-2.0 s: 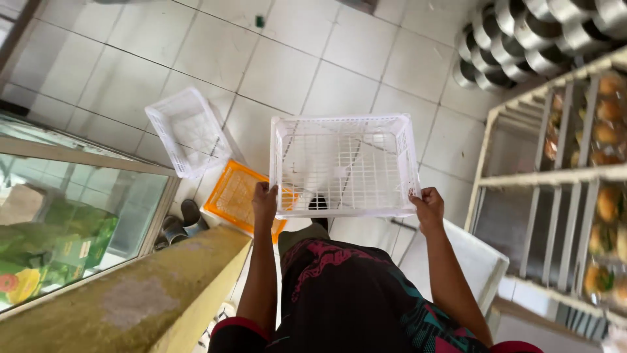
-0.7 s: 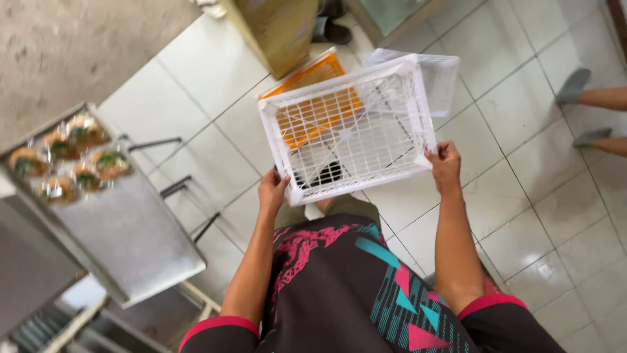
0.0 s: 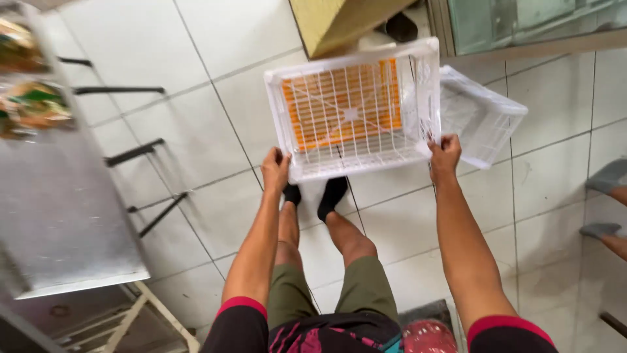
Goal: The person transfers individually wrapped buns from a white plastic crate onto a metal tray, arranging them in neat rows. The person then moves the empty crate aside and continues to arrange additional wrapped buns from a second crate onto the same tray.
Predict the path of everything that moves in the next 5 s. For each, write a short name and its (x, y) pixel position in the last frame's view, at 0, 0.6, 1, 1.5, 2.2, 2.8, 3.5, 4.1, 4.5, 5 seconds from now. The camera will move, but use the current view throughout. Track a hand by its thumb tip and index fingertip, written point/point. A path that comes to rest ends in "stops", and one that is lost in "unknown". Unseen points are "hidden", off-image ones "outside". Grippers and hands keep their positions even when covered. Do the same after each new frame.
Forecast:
empty white plastic crate: (353, 110) (328, 23) outside outside stops
left hand: (289, 156)/(283, 158) (296, 101)/(291, 101) (311, 83)/(307, 88) (295, 92)/(291, 96) (281, 113)/(280, 117) (307, 84)/(308, 89) (304, 259)/(308, 260) outside outside outside
right hand: (428, 142)/(440, 139) (441, 88)/(453, 86) (455, 57)/(466, 48) (436, 75)/(451, 67) (417, 105)/(421, 105) (449, 95)/(455, 93) (327, 138)/(329, 133) (287, 291)/(286, 287) (266, 315)/(267, 309) (272, 322)/(275, 320)

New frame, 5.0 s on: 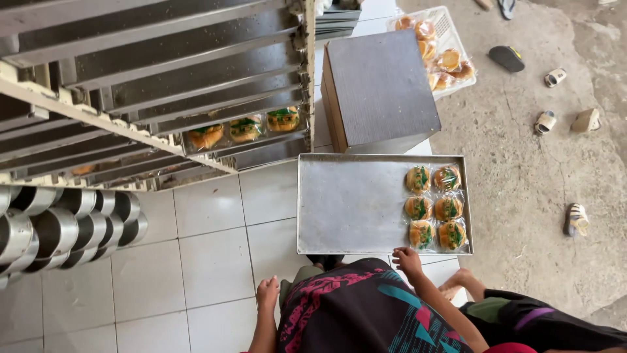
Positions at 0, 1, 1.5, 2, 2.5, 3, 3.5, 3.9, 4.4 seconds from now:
left hand: (274, 276)/(276, 283) (244, 232)/(243, 240) (265, 213)/(265, 219) (328, 218)/(325, 220) (356, 215)/(351, 218) (352, 232)/(348, 239) (416, 246)/(413, 251) (424, 262)/(422, 267) (436, 208)/(434, 212)
right hand: (397, 251)/(393, 251) (358, 266)/(356, 267) (369, 301)/(369, 298) (407, 319)/(405, 317) (428, 315)/(426, 313) (462, 329)/(457, 326) (586, 262)/(581, 260) (586, 225)/(581, 224) (588, 180)/(582, 181)

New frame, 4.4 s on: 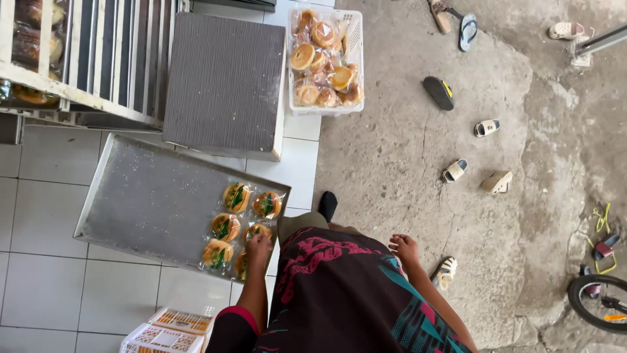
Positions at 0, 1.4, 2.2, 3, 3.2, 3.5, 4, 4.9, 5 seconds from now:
white plastic crate of wrapped buns: (325, 62) (325, 62) (325, 62) (365, 73) (368, 72) (365, 72) (313, 33) (242, 104) (240, 103)
left hand: (266, 234)/(268, 236) (317, 110)/(304, 118) (324, 114)/(320, 126) (328, 121)/(324, 121) (332, 123)/(329, 125) (329, 124)/(325, 128) (283, 113)/(288, 118) (274, 156)/(274, 167) (273, 154)/(273, 164)
right hand: (396, 236)/(394, 235) (341, 113)/(343, 112) (398, 115)/(408, 109) (400, 114)/(406, 115) (411, 115)/(418, 117) (430, 109)/(438, 110) (383, 34)/(392, 33) (269, 55)/(271, 47) (268, 53)/(270, 46)

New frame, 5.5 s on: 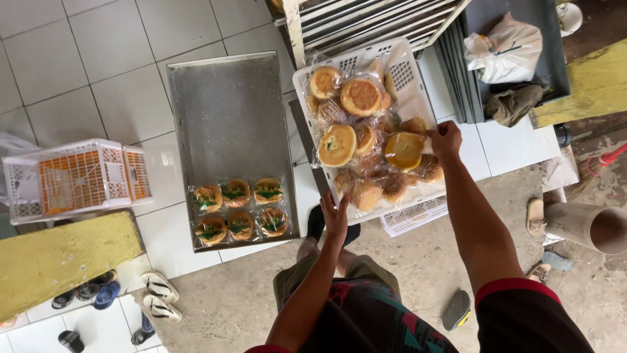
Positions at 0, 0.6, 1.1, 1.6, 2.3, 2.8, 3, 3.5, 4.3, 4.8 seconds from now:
wrapped bun with green label: (336, 145) (336, 145) (336, 145) (336, 145) (336, 145) (336, 145) (336, 145) (344, 148) (339, 154) (317, 192)
left hand: (347, 193)/(336, 190) (286, 209)/(278, 206) (190, 231)/(183, 221) (190, 219)/(189, 205) (193, 219)/(190, 207) (243, 189)/(248, 182) (302, 177)/(304, 170) (347, 176)/(351, 139) (324, 159)/(323, 148) (296, 191)/(299, 176)
right hand: (428, 131)/(438, 129) (432, 158)/(441, 152) (300, 210)/(298, 201) (282, 182)/(284, 167) (285, 173)/(294, 160) (325, 222)/(324, 210) (345, 220)/(339, 217) (377, 162)/(373, 160) (372, 153)/(370, 149) (332, 185)/(333, 178)

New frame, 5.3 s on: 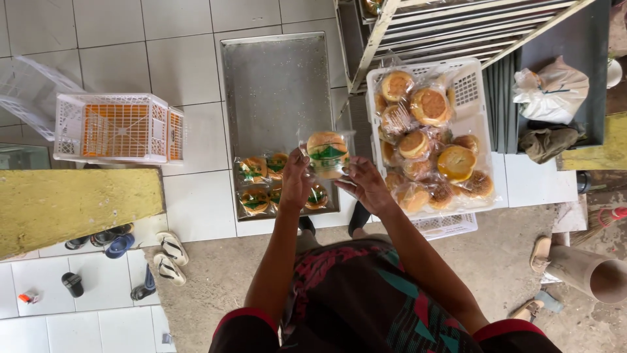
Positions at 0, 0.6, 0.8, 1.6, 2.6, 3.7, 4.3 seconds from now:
wrapped bun with green label: (326, 154) (306, 131) stops
wrapped brown bun with printed label: (412, 197) (412, 197) (412, 197) (412, 197) (421, 190) (438, 174) (431, 170)
left hand: (308, 157)/(306, 147) (298, 138)/(294, 130) (301, 142)/(296, 138) (298, 174)/(292, 162) (406, 199)/(397, 177) (421, 174)/(425, 179) (415, 171)/(408, 154)
right hand: (349, 170)/(353, 158) (315, 144)/(320, 128) (315, 143)/(321, 130) (340, 187)/(342, 182) (429, 193)/(438, 174) (460, 174)/(467, 188) (437, 197)/(446, 167)

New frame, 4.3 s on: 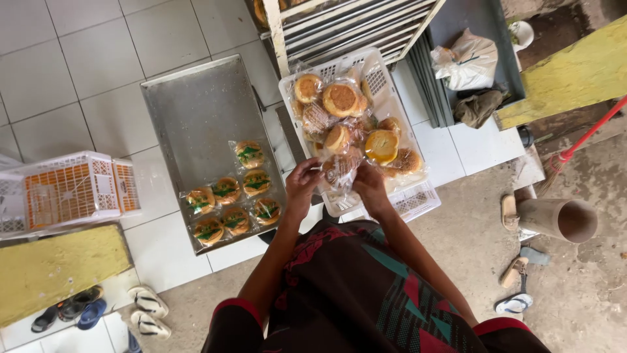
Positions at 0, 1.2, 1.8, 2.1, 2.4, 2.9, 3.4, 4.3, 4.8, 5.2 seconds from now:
wrapped brown bun with printed label: (340, 169) (195, 189) (206, 168) (214, 166) (219, 167) (206, 159) stops
wrapped round golden bun: (337, 138) (337, 138) (337, 138) (337, 138) (337, 138) (337, 138) (337, 138) (326, 133) (323, 139) (324, 145)
left hand: (325, 173)/(318, 159) (174, 194)/(177, 188) (189, 163)/(194, 159) (203, 165)/(210, 164) (214, 171)/(213, 171) (199, 169)/(194, 168) (245, 215)/(244, 212) (343, 142)/(324, 119) (317, 139)/(309, 129) (308, 143)/(307, 138)
right hand: (350, 192)/(349, 164) (201, 183)/(206, 180) (215, 171)/(219, 161) (217, 167)/(221, 164) (225, 170)/(229, 167) (232, 175)/(237, 174) (296, 201)/(295, 201) (359, 146)/(359, 146) (355, 140)/(356, 141) (341, 133)/(340, 134)

